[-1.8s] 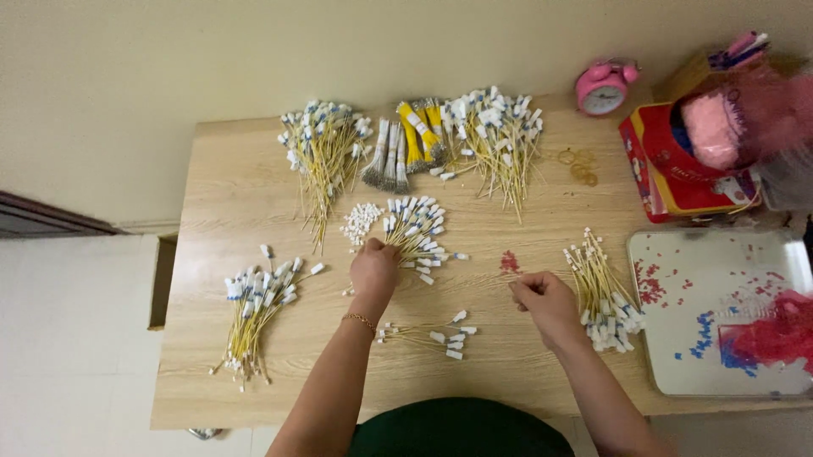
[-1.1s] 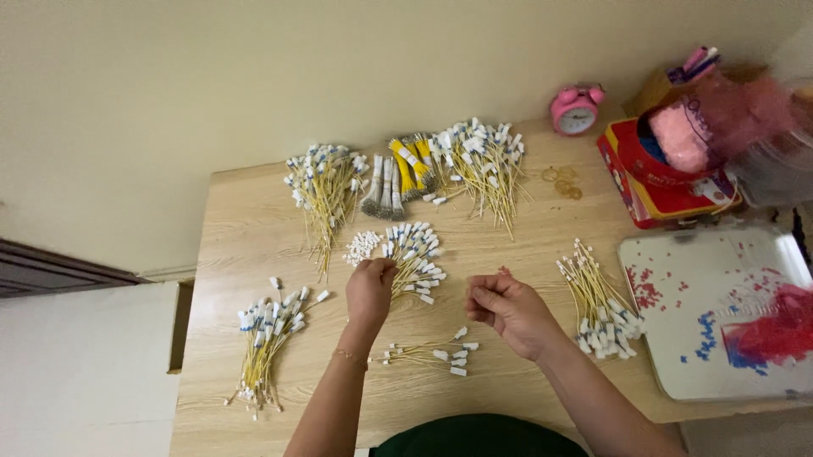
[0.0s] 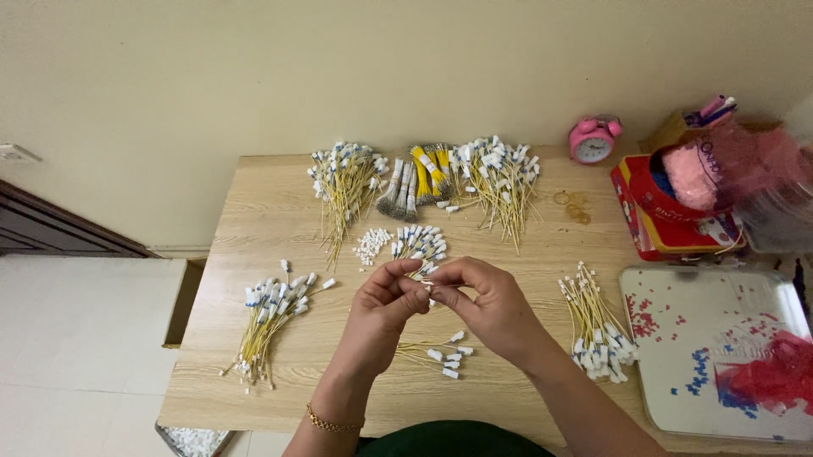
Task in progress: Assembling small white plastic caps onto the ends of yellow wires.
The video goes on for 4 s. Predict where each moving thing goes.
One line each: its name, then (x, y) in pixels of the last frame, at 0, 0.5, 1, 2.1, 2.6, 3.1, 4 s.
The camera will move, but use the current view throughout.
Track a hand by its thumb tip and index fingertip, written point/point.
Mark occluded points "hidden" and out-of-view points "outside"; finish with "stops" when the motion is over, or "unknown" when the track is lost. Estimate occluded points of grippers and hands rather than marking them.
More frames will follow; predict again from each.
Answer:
yellow wire with white connector: (431, 287) (430, 296) (438, 303) hidden hidden hidden hidden
yellow wire with white connector: hidden hidden hidden (394, 308) (396, 295) (427, 286) (445, 307)
left hand: (422, 293)/(420, 266) (426, 294)/(418, 264) (427, 309)/(421, 285) (377, 310)/(374, 302) (380, 294)/(378, 288) (407, 285)/(407, 274) (440, 311)/(432, 283)
right hand: (435, 295)/(431, 285) (434, 298)/(431, 292) (429, 313)/(428, 303) (491, 326)/(495, 323) (470, 307)/(467, 300) (449, 295)/(444, 286) (449, 309)/(450, 305)

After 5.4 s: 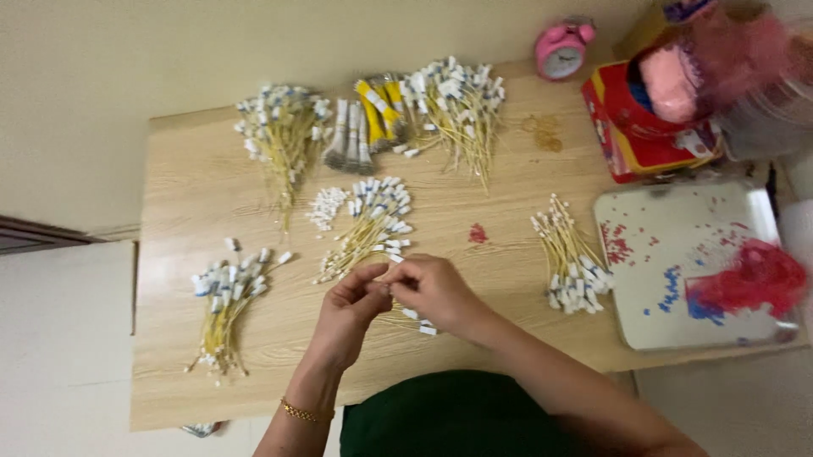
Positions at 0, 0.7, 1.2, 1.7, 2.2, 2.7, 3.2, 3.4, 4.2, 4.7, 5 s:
yellow wire with white connector: hidden (362, 268) (363, 262) (368, 244) (380, 259) (393, 273) (392, 276) (398, 273) (392, 304) hidden hidden
left hand: (388, 291)/(385, 267) (344, 289)/(340, 280) (350, 285)/(343, 279) (340, 249)/(342, 229) (366, 261)/(367, 248) (385, 275)/(380, 254) (383, 275)/(375, 252) (378, 276)/(372, 250) (381, 312)/(383, 300) (341, 271)/(337, 265) (347, 255)/(343, 254)
right hand: (390, 294)/(386, 287) (475, 263)/(483, 260) (476, 266)/(482, 259) (409, 255)/(410, 247) (385, 274)/(384, 261) (390, 279)/(385, 276) (390, 275)/(384, 272) (396, 281)/(390, 274) (400, 308)/(400, 306) (472, 259)/(474, 254) (474, 260)/(478, 260)

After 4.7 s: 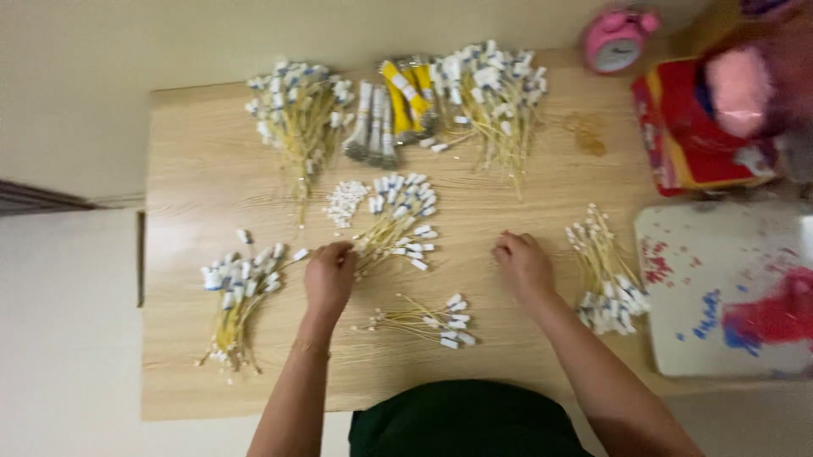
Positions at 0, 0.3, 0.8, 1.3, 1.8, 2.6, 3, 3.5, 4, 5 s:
yellow wire with white connector: hidden (376, 233) (382, 223) (415, 258) (420, 273) (425, 285) (438, 285) (409, 305) hidden hidden
left hand: (355, 257)/(351, 249) (361, 238)/(357, 236) (357, 220)/(359, 210) (388, 252)/(392, 241) (410, 273)/(399, 251) (415, 281)/(405, 258) (415, 288)/(403, 266) (400, 322)/(398, 308) (368, 244)/(358, 236) (334, 263)/(336, 252)
right hand: (495, 252)/(498, 247) (497, 253)/(501, 253) (493, 245)/(489, 234) (430, 287)/(425, 275) (431, 283)/(427, 280) (429, 293)/(423, 290) (430, 297)/(425, 287) (421, 312)/(419, 309) (533, 271)/(536, 264) (521, 253)/(525, 249)

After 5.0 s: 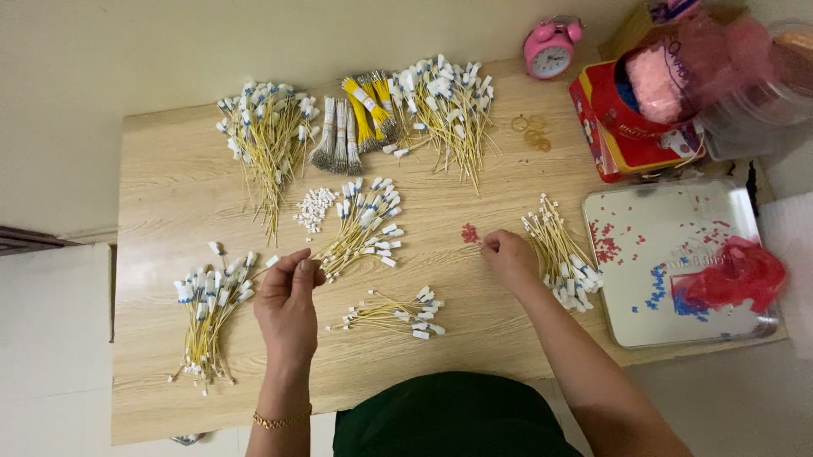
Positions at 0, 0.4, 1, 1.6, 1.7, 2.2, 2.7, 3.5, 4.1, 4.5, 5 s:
yellow wire with white connector: (352, 250) (377, 245) (392, 251) (383, 274) (383, 275) (389, 282) (392, 283) (380, 287) (383, 299) (373, 312) hidden
left hand: (303, 262)/(305, 252) (342, 271)/(343, 259) (363, 276)/(354, 257) (375, 281)/(366, 260) (376, 281)/(366, 258) (379, 287)/(370, 262) (374, 287)/(363, 257) (368, 286)/(357, 259) (379, 308)/(373, 280) (348, 317)/(344, 314) (337, 285)/(332, 282)
right hand: (484, 251)/(487, 248) (478, 244)/(483, 244) (399, 277)/(394, 267) (382, 275)/(380, 275) (380, 278)/(376, 277) (382, 288)/(381, 283) (385, 290)/(383, 283) (381, 287)/(372, 286) (381, 312)/(383, 309) (397, 309)/(394, 301) (487, 266)/(488, 257)

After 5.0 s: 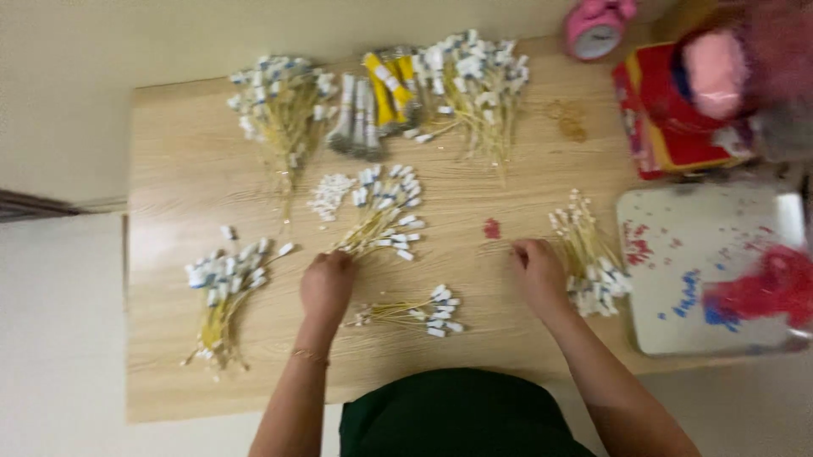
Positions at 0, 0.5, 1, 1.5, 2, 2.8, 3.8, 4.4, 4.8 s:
yellow wire with white connector: (368, 249) (388, 248) (395, 258) (415, 262) (415, 263) (410, 278) (418, 281) (407, 293) (405, 306)
left hand: (353, 268)/(348, 264) (360, 258)/(353, 253) (366, 268)/(362, 261) (375, 267)/(377, 257) (388, 271)/(388, 259) (401, 279)/(394, 261) (398, 283)/(391, 259) (392, 299)/(386, 279) (363, 313)/(362, 307)
right hand: (512, 257)/(514, 247) (507, 242)/(508, 238) (508, 240)/(510, 233) (499, 246)/(507, 244) (429, 273)/(422, 268) (409, 281)/(410, 278) (420, 287)/(415, 281) (400, 301)/(398, 296) (504, 250)/(504, 245)

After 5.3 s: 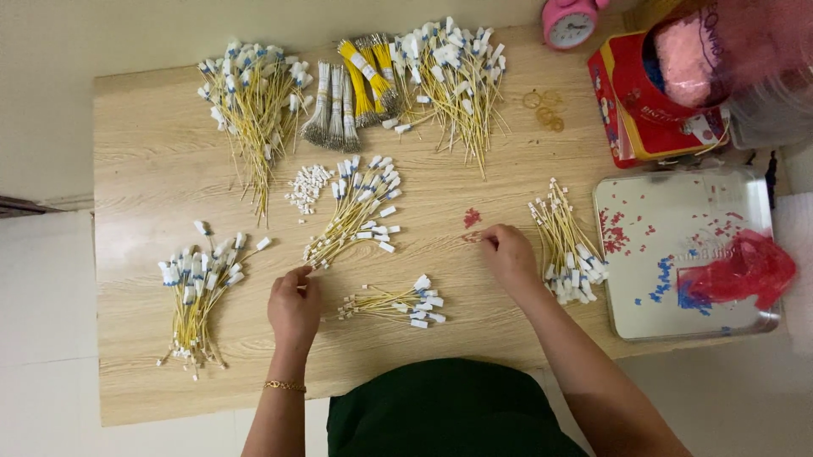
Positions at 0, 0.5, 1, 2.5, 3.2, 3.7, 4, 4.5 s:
yellow wire with white connector: hidden (345, 250) (343, 241) (387, 266) stops
left hand: (315, 284)/(310, 273) (322, 283)/(315, 271) (323, 261)/(320, 259) (367, 271)/(357, 251) (360, 265)/(352, 246) (358, 265)/(351, 249) stops
right hand: (483, 245)/(484, 238) (482, 246)/(486, 244) (480, 240)/(478, 236) (379, 279)/(377, 272) (378, 271)/(374, 264) (378, 268)/(372, 265) (377, 268)/(371, 269) (375, 274)/(375, 270)

